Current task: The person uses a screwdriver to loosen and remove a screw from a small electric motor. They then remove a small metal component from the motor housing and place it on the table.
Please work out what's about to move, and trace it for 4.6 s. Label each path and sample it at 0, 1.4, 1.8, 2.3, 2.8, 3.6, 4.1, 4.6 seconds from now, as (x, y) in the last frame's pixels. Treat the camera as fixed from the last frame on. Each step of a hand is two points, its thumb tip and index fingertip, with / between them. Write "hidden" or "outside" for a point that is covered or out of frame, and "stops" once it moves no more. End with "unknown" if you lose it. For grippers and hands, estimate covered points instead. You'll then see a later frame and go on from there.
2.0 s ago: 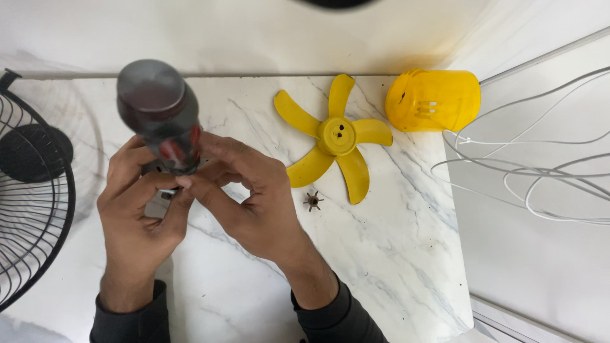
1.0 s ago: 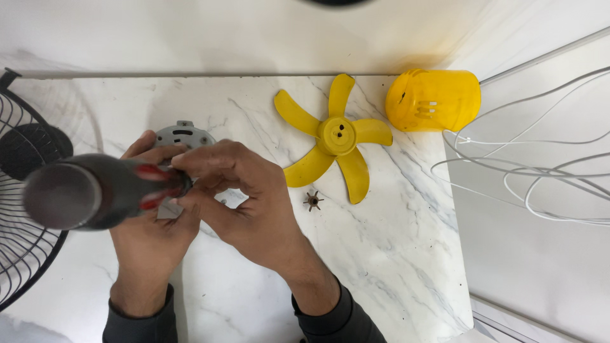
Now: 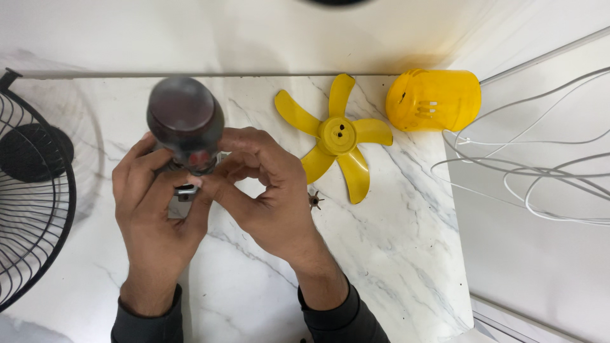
black and red screwdriver: (188, 126) (177, 143) (206, 139) (226, 134) (200, 117) (206, 149) (180, 150) (223, 128)
right hand: (200, 179)/(212, 143) (196, 189)/(199, 150) (196, 181)/(212, 157) (199, 191)/(218, 162) (202, 192)/(220, 132) (194, 197)/(210, 149) (191, 194)/(206, 147) (208, 185)/(232, 144)

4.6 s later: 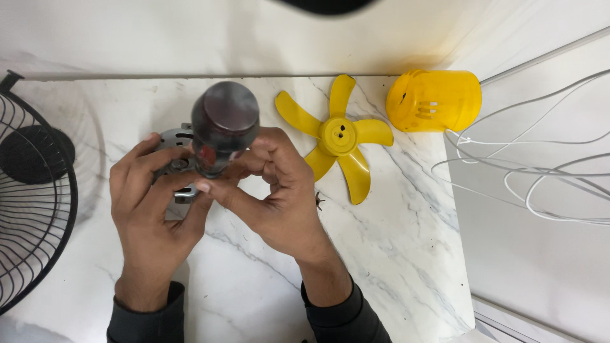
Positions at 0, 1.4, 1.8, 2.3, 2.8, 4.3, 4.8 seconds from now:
black and red screwdriver: (223, 129) (84, 132) (197, 136) (217, 127) (203, 114) (216, 127) (192, 119)
left hand: (211, 185)/(202, 178) (210, 185)/(197, 161) (200, 185)/(190, 174) (203, 180)/(196, 174) stops
right hand: (208, 185)/(232, 144) (174, 207)/(183, 141) (189, 184)/(213, 151) (190, 183)/(213, 144) (198, 181)/(223, 140) (200, 187)/(211, 147) (195, 185)/(210, 136)

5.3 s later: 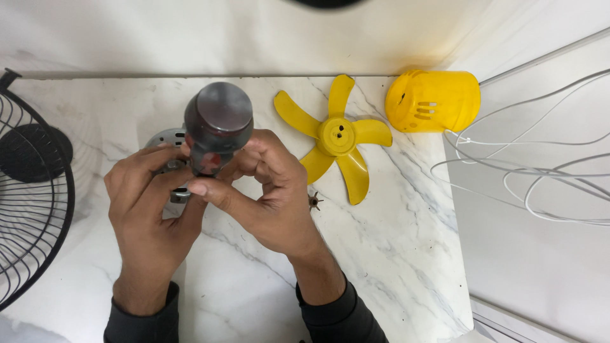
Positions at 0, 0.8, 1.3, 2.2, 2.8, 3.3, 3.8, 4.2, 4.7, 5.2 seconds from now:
black and red screwdriver: (216, 129) (210, 132) (240, 128) (268, 110) (255, 123) (262, 122) (252, 126) (234, 111) (269, 106) (267, 103)
left hand: (206, 182)/(197, 176) (206, 189)/(197, 177) (216, 184)/(204, 175) (215, 179)/(206, 171) (219, 180)/(210, 172) (221, 178)/(208, 171) (219, 179)/(210, 170) (218, 177)/(209, 170) (214, 176)/(210, 168) (218, 180)/(206, 170)
right hand: (199, 186)/(218, 142) (199, 187)/(222, 143) (207, 178)/(230, 143) (231, 163)/(249, 111) (220, 171)/(236, 139) (225, 173)/(238, 121) (218, 173)/(231, 130) (210, 170)/(231, 123) (221, 166)/(239, 120) (228, 163)/(245, 121)

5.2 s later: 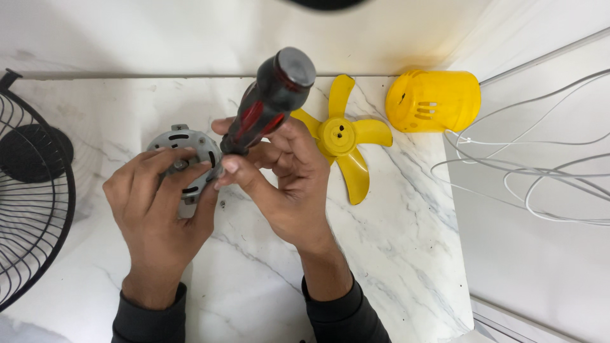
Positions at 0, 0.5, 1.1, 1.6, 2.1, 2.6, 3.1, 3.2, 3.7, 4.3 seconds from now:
black and red screwdriver: (268, 104) (238, 125) (245, 122) (220, 125) (199, 122) (263, 116) (233, 117) (219, 131) (249, 120) (236, 106)
left hand: (218, 180)/(207, 171) (212, 183)/(204, 176) (212, 181)/(206, 176) (211, 181)/(204, 175) (199, 185)/(198, 176) (215, 178)/(209, 174) (208, 182)/(208, 175) (209, 180)/(206, 174) (216, 180)/(210, 173) (211, 176)/(209, 172)
right hand: (229, 164)/(246, 122) (210, 183)/(230, 139) (212, 175)/(230, 140) (210, 182)/(238, 130) (201, 184)/(223, 138) (213, 168)/(234, 127) (215, 182)/(230, 142) (208, 178)/(232, 130) (214, 174)/(234, 131) (216, 175)/(244, 131)

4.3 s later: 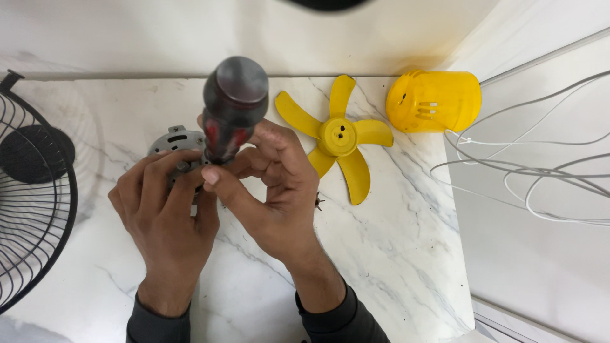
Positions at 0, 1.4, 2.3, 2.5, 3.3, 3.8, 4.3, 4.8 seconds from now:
black and red screwdriver: (233, 110) (220, 118) (254, 129) (245, 125) (227, 133) (228, 120) (236, 117) (238, 120)
right hand: (213, 178)/(241, 134) (207, 180)/(237, 140) (213, 178)/(238, 145) (212, 175)/(234, 144) (204, 179)/(228, 139) (210, 181)/(237, 134) (213, 182)/(248, 131) (210, 176)/(232, 141)

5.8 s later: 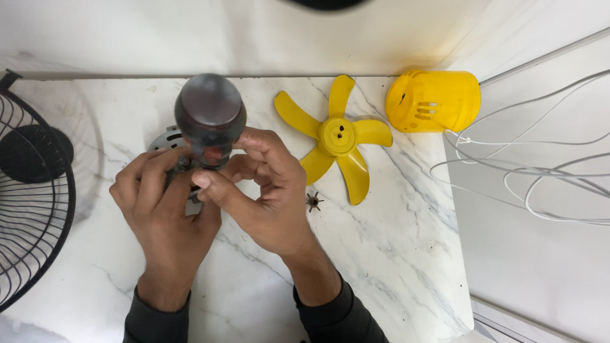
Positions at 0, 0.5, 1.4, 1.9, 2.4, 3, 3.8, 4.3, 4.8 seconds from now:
black and red screwdriver: (211, 120) (207, 117) (179, 124) (208, 123) (203, 120) (196, 126) (191, 136) (228, 129) (213, 128)
right hand: (203, 180)/(224, 142) (206, 179)/(223, 140) (201, 182)/(220, 144) (199, 182)/(221, 137) (203, 182)/(221, 139) (198, 186)/(220, 140) (194, 186)/(215, 132) (204, 186)/(215, 145) (202, 180)/(215, 139)

